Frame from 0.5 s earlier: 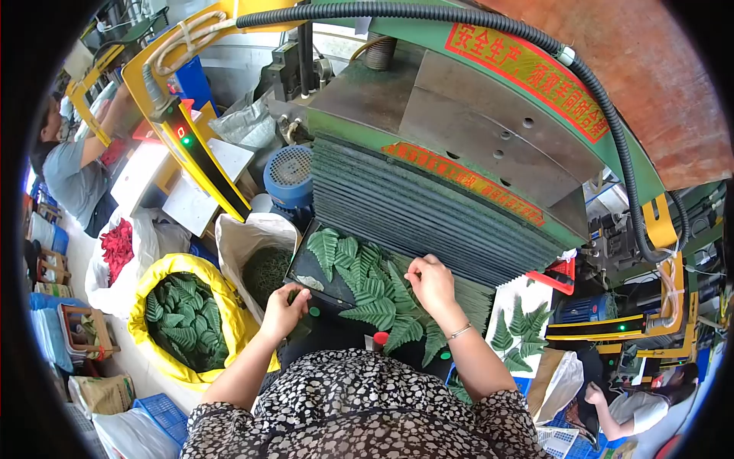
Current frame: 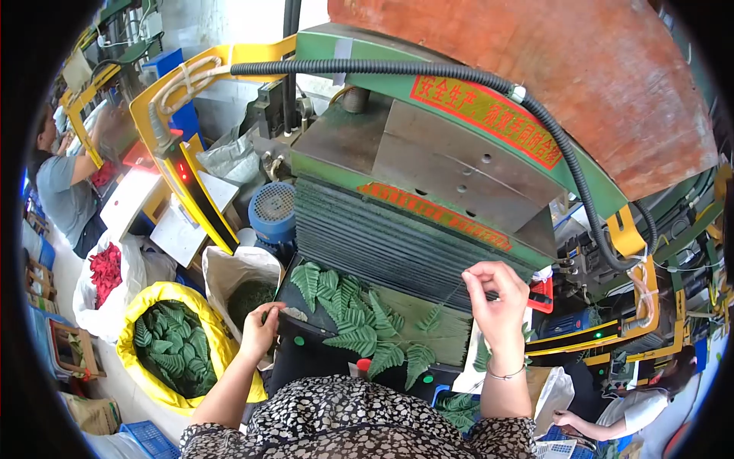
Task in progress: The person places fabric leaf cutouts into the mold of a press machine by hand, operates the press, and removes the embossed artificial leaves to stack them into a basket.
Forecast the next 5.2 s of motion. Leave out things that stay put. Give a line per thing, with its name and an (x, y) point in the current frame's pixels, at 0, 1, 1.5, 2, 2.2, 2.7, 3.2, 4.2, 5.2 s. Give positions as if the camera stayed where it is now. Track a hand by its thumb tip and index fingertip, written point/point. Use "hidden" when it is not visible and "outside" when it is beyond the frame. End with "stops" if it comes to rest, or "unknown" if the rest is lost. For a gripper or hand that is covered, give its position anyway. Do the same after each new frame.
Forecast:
thin green wire stem: (450, 295) (518, 203) (524, 213) (493, 271) (515, 215) (482, 221) hidden hidden hidden
green artificial fern sprig: (388, 339) (388, 339) (388, 339) (388, 339) (388, 339) (388, 339) (388, 339) (397, 334) (505, 347)
left hand: (278, 308)/(284, 311) (261, 293)/(265, 297) (265, 288)/(267, 292) (270, 288)/(274, 291) (270, 288)/(274, 291) (271, 287)/(275, 290) (270, 288)/(275, 292) (376, 341)/(369, 332) (238, 283)/(233, 284)
right hand: (466, 274)/(471, 273) (605, 296)/(604, 294) (597, 304)/(597, 303) (535, 354)/(536, 362) (571, 336)/(575, 342) (472, 263)/(485, 267) (474, 189)/(479, 188) (420, 340)/(421, 339) (496, 366)/(498, 370)

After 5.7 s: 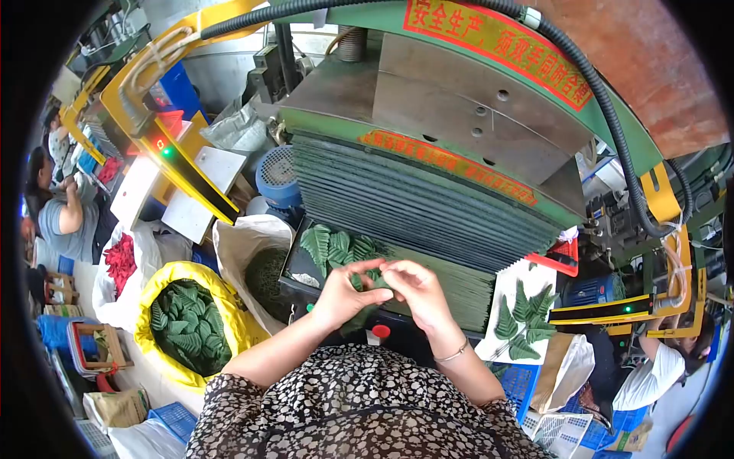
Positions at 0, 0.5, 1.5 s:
green artificial fern sprig: (369, 293) (380, 301) (384, 277)
left hand: (387, 289)/(382, 261) (389, 258)/(404, 274) (395, 270)/(400, 276)
right hand: (397, 272)/(395, 268) (384, 282)/(386, 275) (408, 265)/(408, 264)

